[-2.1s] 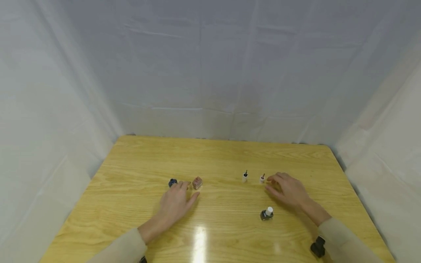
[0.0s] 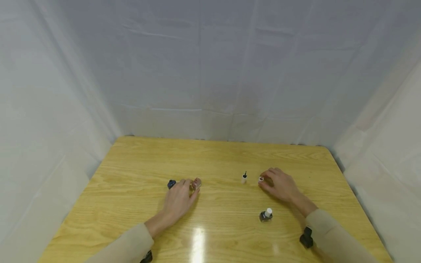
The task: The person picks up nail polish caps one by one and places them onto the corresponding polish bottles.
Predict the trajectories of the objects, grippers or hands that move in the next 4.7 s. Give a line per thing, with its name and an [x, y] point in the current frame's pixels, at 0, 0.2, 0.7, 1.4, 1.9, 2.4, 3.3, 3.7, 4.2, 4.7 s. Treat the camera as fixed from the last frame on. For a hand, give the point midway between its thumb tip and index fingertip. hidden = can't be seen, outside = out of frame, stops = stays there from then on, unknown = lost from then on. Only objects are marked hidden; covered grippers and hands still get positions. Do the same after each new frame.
pink nail polish bottle: [196, 184] [196, 184] [196, 184] [196, 185] [197, 186] [199, 187] [204, 191] [206, 193] [209, 196] [211, 197]
white polish cap with pink brush: [261, 180] [260, 180] [261, 180] [265, 180] [268, 180] [267, 182] [262, 186] [260, 188] [257, 190] [253, 192]
left hand: [191, 186] [191, 186] [191, 185] [191, 185] [193, 187] [194, 187] [200, 192] [201, 194] [203, 196] [206, 198]
right hand: [253, 179] [252, 179] [252, 180] [255, 180] [259, 180] [258, 182] [253, 186] [251, 188] [249, 191] [245, 192]

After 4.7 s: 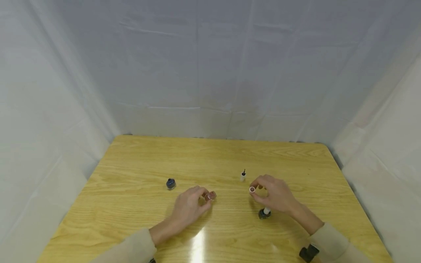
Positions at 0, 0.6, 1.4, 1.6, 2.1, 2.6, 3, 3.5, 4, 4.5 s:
pink nail polish bottle: [210, 196] [213, 198] [217, 200] [218, 202] [220, 203] [221, 205] [222, 206] [223, 207] stops
white polish cap with pink brush: [252, 190] [249, 191] [247, 193] [247, 194] [244, 196] [242, 198] [240, 199] [240, 202] [240, 203] [239, 205]
left hand: [205, 197] [208, 198] [211, 201] [212, 201] [215, 204] [216, 205] [217, 206] [217, 207] stops
right hand: [244, 190] [241, 191] [238, 193] [238, 193] [235, 195] [234, 197] [233, 199] [232, 201] stops

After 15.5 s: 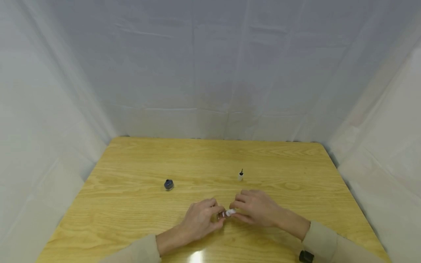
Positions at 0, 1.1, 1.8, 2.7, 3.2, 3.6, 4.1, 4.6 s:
pink nail polish bottle: [222, 215] [223, 211] [222, 211] [223, 210] [225, 209] [228, 205] [232, 207] [235, 210]
white polish cap with pink brush: [230, 212] [231, 208] [230, 207] [230, 208] [231, 205] [233, 202] [236, 203] [238, 206]
left hand: [219, 213] [219, 211] [219, 210] [219, 209] [220, 207] [223, 204] [226, 206] [227, 209]
right hand: [226, 211] [225, 205] [225, 205] [226, 205] [226, 203] [228, 200] [231, 201] [232, 205]

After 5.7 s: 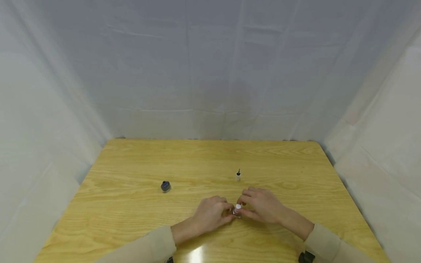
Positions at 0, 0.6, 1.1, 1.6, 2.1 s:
left hand: [228, 210] [226, 211] [209, 207] [189, 202] [176, 200]
right hand: [232, 206] [232, 206] [238, 195] [242, 185] [242, 181]

